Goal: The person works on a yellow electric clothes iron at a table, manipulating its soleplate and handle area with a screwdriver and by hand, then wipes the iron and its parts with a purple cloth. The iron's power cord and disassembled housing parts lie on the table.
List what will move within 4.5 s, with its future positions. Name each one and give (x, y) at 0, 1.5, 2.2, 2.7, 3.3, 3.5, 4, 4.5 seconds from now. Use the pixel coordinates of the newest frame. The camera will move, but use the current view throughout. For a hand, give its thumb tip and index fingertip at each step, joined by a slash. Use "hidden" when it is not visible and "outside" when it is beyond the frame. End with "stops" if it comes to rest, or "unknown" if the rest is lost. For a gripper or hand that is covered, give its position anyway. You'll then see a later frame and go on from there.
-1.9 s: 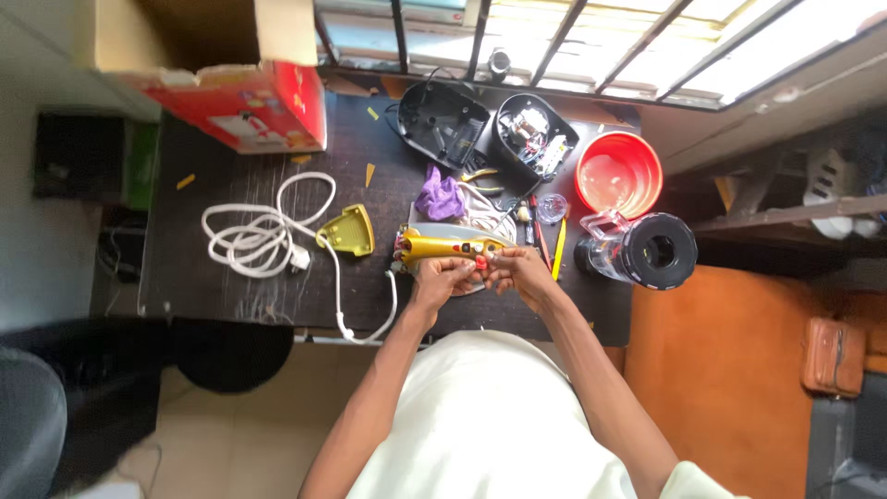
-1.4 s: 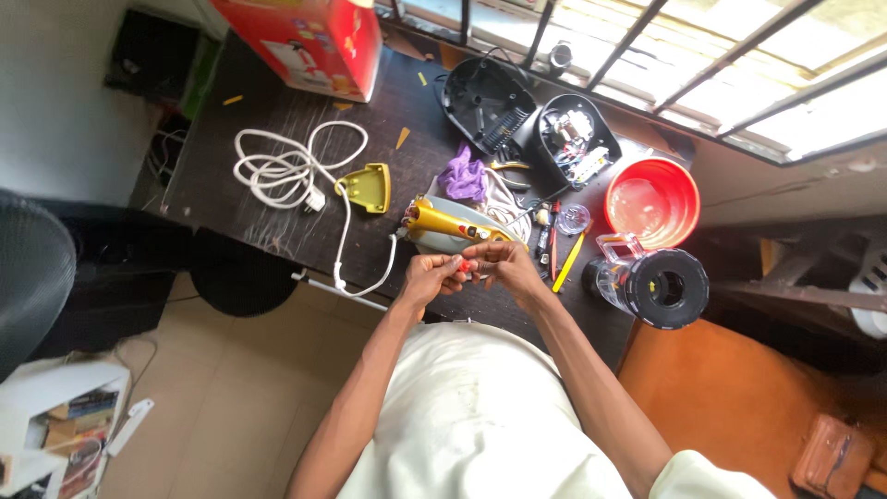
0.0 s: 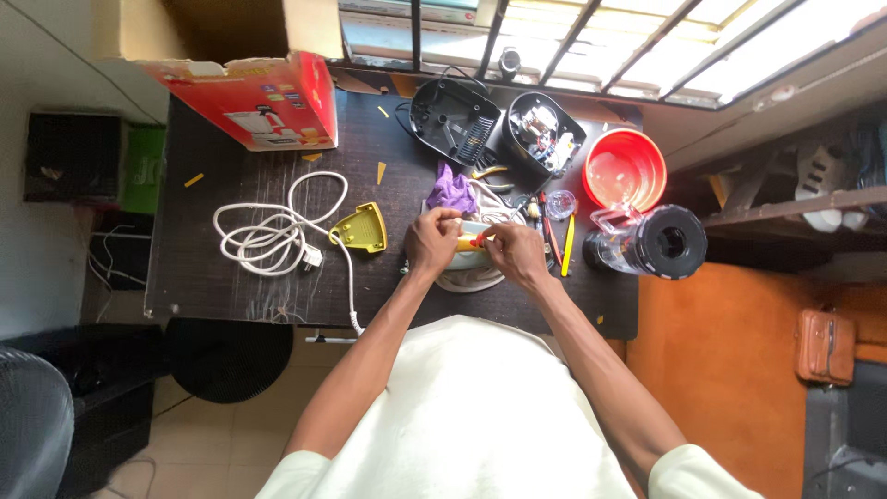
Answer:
left hand: (457, 223)/(457, 217) (483, 242)/(478, 231) (477, 237)/(480, 232) stops

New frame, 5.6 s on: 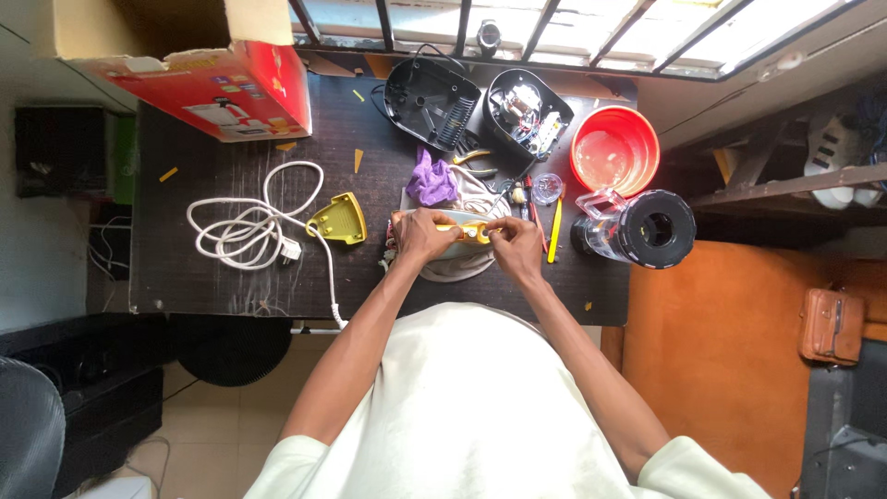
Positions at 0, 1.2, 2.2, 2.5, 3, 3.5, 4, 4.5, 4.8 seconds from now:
yellow electric clothes iron: (452, 233) (454, 241) (445, 243) (443, 241) stops
short black-handled screwdriver: (524, 212) (525, 225) (517, 242) (503, 240) (472, 244) (463, 245) (460, 246) (465, 245) (470, 244)
left hand: (461, 232)/(453, 226) (452, 256)/(448, 234) (446, 254)/(444, 253) (442, 253)/(451, 244) (439, 254)/(451, 244) (441, 253)/(441, 238) (442, 249)/(433, 223) (438, 243)/(436, 225) (447, 237)/(444, 232)
right hand: (494, 233)/(489, 227) (522, 229)/(524, 224) (517, 244)/(514, 231) (488, 236)/(492, 233) (466, 239)/(471, 234) (458, 239)/(465, 239) (453, 238)/(458, 233) (456, 234)/(461, 229) (465, 240)/(469, 233)

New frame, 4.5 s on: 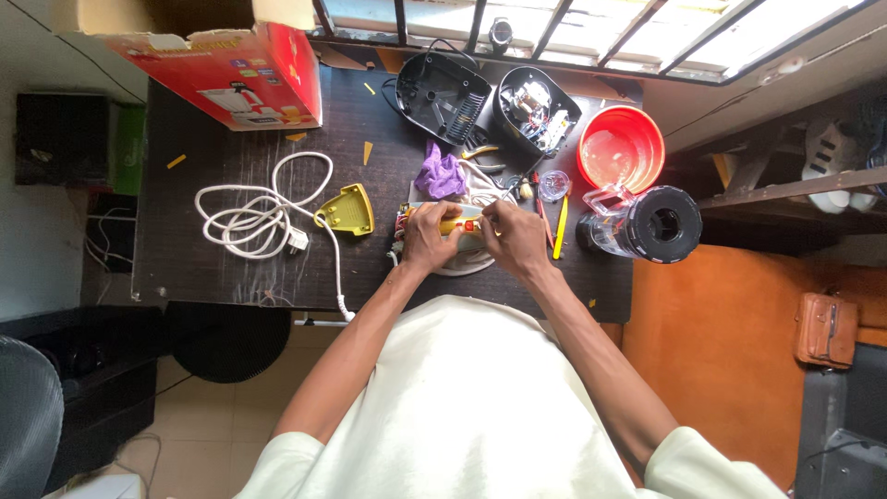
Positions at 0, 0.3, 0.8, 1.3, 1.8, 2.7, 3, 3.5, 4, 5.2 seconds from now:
short black-handled screwdriver: (492, 229) (496, 229) (515, 229) (516, 230) (511, 236) (492, 236) stops
left hand: (460, 229)/(459, 212) (467, 225)/(464, 220) (477, 232)/(477, 226) (474, 220)/(474, 219) (475, 230)/(474, 225) stops
right hand: (481, 219)/(486, 215) (489, 226)/(493, 219) (510, 226)/(512, 220) (506, 227)/(509, 221) (500, 234)/(503, 227) (489, 235)/(492, 230) stops

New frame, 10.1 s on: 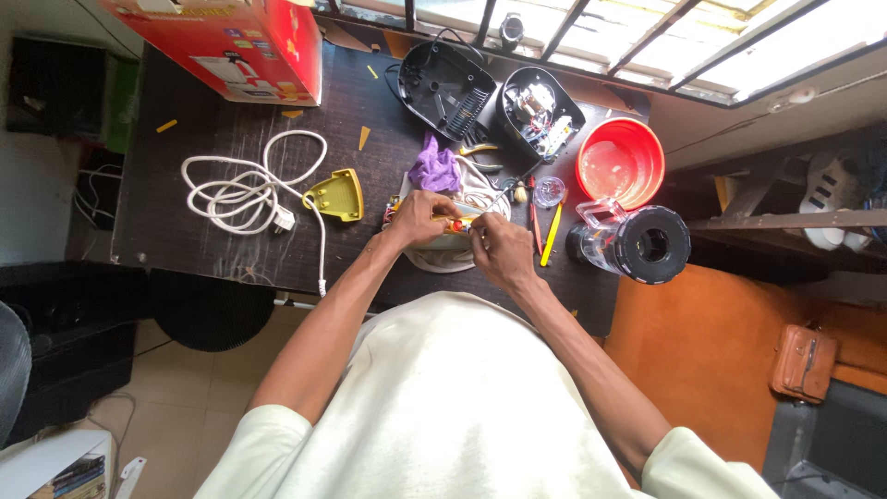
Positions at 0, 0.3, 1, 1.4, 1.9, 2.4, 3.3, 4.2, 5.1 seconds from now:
left hand: (444, 219)/(459, 212) (444, 221)/(458, 213) (445, 223)/(457, 215) (446, 224)/(457, 216) (450, 222)/(458, 214) (452, 224)/(458, 216) (454, 224)/(456, 215) (448, 246)/(447, 237) (452, 263)/(452, 231)

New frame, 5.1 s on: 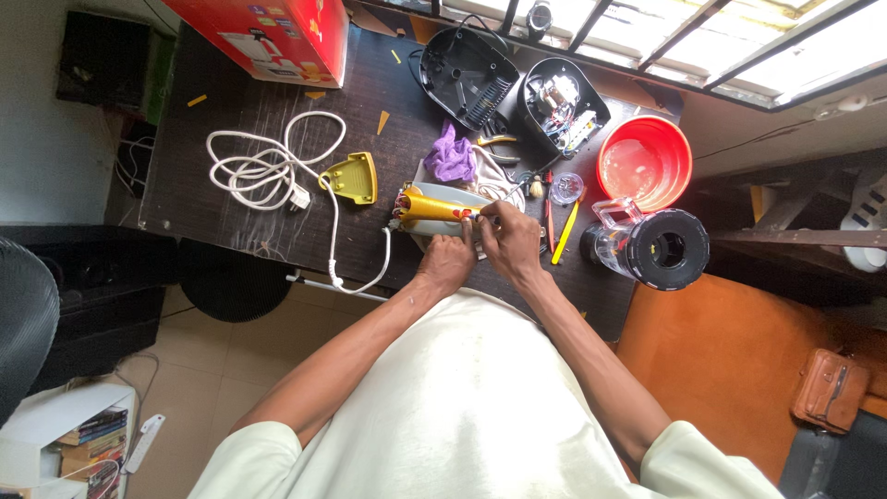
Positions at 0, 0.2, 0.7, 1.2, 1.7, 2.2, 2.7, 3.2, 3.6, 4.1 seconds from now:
left hand: (459, 250)/(462, 218) (460, 251)/(462, 220) (463, 257)/(458, 258) (461, 254)/(463, 220) (452, 244)/(451, 242) (464, 204)/(465, 197) (449, 208)/(463, 201) (453, 210)/(463, 200) stops

